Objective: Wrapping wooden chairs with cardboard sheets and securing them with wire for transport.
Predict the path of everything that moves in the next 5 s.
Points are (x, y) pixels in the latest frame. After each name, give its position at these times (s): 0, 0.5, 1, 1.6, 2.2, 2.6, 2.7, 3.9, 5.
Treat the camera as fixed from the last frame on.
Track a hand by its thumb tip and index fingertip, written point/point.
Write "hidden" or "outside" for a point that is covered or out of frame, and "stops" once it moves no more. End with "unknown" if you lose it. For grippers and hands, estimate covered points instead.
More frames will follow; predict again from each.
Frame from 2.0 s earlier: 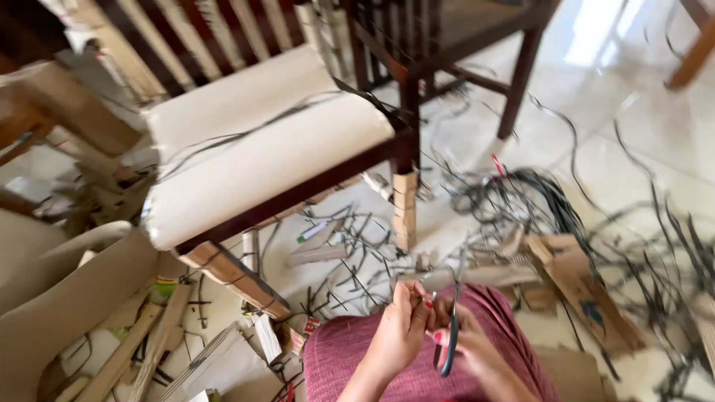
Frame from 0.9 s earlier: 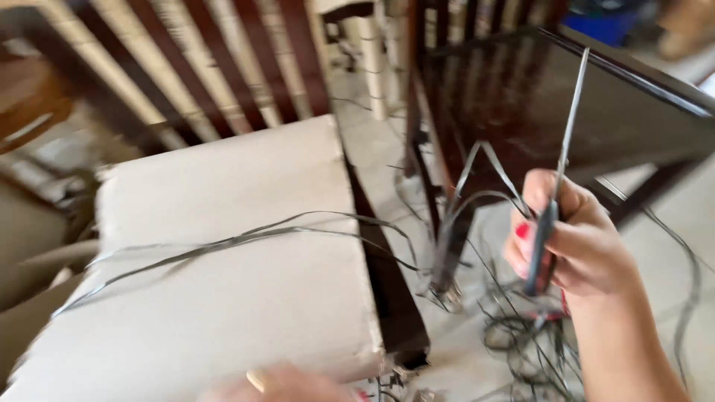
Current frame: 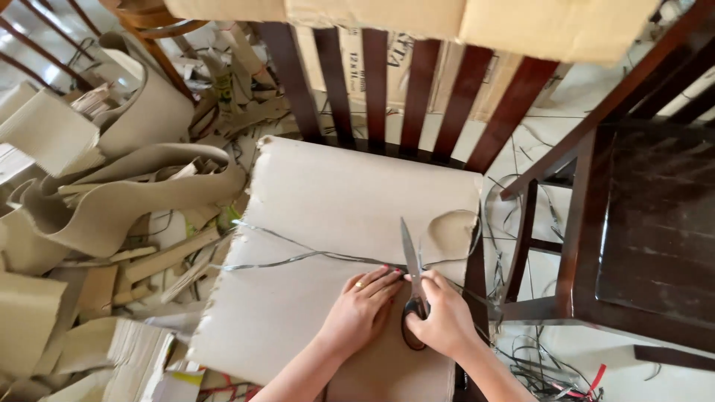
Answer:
black-handled scissors: (414, 285) (402, 287) (415, 282) (406, 278) (390, 290) (388, 301) (385, 300) (374, 263) (369, 244)
short looped black wire: (452, 218) (443, 218) (451, 230) (447, 221) (440, 235) (440, 233) (440, 228) (390, 216) (388, 212)
left hand: (387, 301)/(403, 283) (395, 306)/(409, 286) (406, 313)/(407, 287) (393, 299)/(407, 284) (371, 331)/(378, 305) (366, 339)/(374, 311) (365, 339)/(373, 310) (367, 344)/(376, 310) (336, 324)/(314, 287)
right hand: (411, 312)/(417, 283) (413, 321)/(423, 300) (434, 313)/(432, 300) (412, 315)/(424, 284) (402, 291)/(410, 267) (400, 302)/(409, 278) (401, 303)/(409, 279) (374, 320)/(379, 296) (378, 330)/(383, 303)

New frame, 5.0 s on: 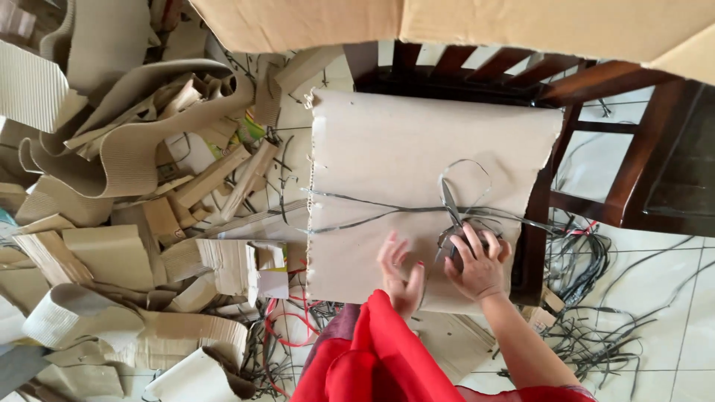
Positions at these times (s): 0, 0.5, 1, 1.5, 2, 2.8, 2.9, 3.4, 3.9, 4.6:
black-handled scissors: (456, 221) (453, 217) (463, 235) stops
long black tying wire: (402, 210) (388, 223) (395, 289) (433, 353) hidden hidden hidden hidden hidden outside
short looped black wire: (464, 176) (463, 173) (485, 178) stops
left hand: (418, 264)/(395, 240) (404, 254)/(394, 230) (407, 316)/(415, 303) outside unknown
right hand: (449, 258)/(452, 238) (447, 254)/(451, 234) (445, 252)/(452, 222) outside unknown

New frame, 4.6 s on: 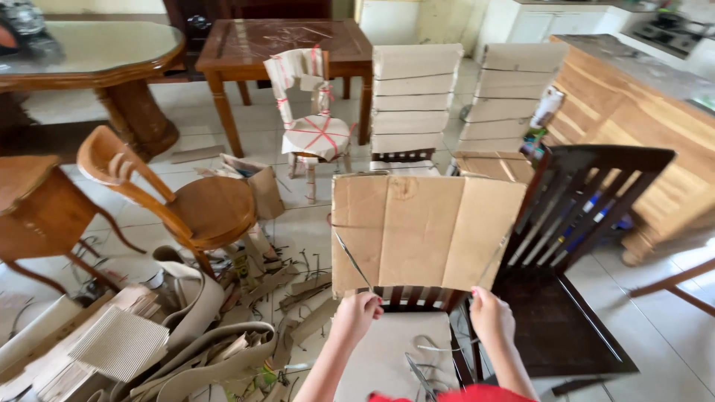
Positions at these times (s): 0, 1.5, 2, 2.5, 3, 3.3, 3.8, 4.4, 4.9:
long black tying wire: (352, 259) (424, 237) (424, 235) (424, 234) (427, 235) (431, 233) (427, 235) (426, 230) (427, 225)
left hand: (374, 300)/(379, 309) (496, 246)/(490, 246) (487, 241)/(480, 239) (503, 234)/(497, 233) (502, 239)/(499, 242) (503, 240)/(501, 245) (504, 244)/(500, 250) (489, 240)/(495, 244) (478, 232)/(485, 238)
right hand: (479, 297)/(472, 290) (511, 238)/(504, 238) (525, 236)/(519, 237) (551, 234)/(543, 235) (521, 245)/(521, 243) (511, 233)/(512, 229) (504, 235)/(501, 239) (529, 224)/(532, 228) (536, 211)/(539, 223)

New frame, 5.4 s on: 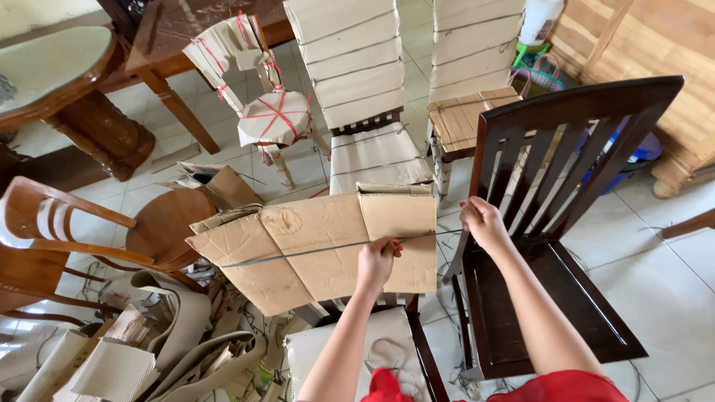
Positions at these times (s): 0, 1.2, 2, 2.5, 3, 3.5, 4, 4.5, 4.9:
left hand: (394, 244)/(401, 250) (403, 263)/(408, 270) (409, 259)/(421, 263) (433, 259)/(442, 263) (452, 256)/(450, 251) (437, 234)/(434, 233) (436, 234)/(432, 235) (433, 243)/(422, 242) (424, 237)/(427, 236)
right hand: (463, 208)/(461, 221) (425, 232)/(448, 239) (440, 233)/(452, 239) (433, 228)/(437, 236) (436, 240)/(437, 240) (458, 245)/(454, 247) (448, 245)/(445, 243) (431, 244)/(436, 237) (442, 244)/(441, 239)

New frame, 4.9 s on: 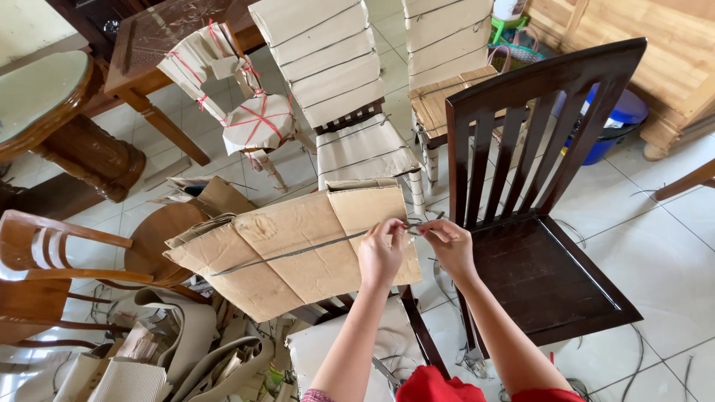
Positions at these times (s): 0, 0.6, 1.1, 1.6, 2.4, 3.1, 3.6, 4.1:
black-handled scissors: (387, 374) (387, 374) (387, 374) (387, 374) (387, 374) (384, 348) (389, 316) (426, 288)
left hand: (400, 228)/(403, 226) (377, 226)/(380, 224) (378, 245)/(382, 245) (376, 249)/(379, 247) (376, 344)/(390, 348) (358, 353)/(371, 358) (389, 370)/(401, 376) (392, 255)/(390, 246)
right hand: (420, 232)/(417, 227) (445, 234)/(442, 229) (422, 199)/(418, 202) (439, 220)/(436, 224) (419, 392)/(416, 387) (408, 396)/(420, 400) (409, 322)/(413, 308) (394, 304)/(402, 303)

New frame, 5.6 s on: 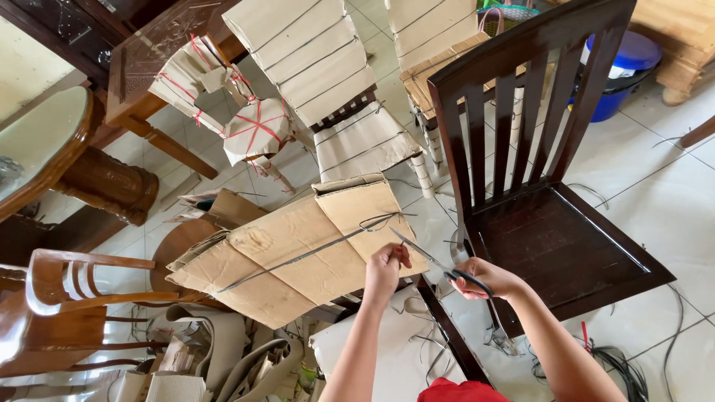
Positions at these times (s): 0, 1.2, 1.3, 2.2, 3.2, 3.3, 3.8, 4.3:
black-handled scissors: (445, 268) (433, 282) (432, 278) (456, 288) (438, 281) (435, 279) (417, 258) (419, 290)
left hand: (397, 247)/(409, 258) (397, 247)/(395, 253) (398, 248)/(397, 253) (401, 224)/(401, 226) (375, 225)/(377, 226) (377, 231)/(383, 235) (378, 244)/(389, 257) (378, 270)/(384, 265)
right hand: (446, 281)/(467, 295) (443, 284)/(457, 299) (440, 282)/(459, 295) (464, 298)/(463, 311) (455, 283)/(455, 309) (451, 277)/(452, 306) (443, 259)/(448, 283) (434, 308)/(445, 313)

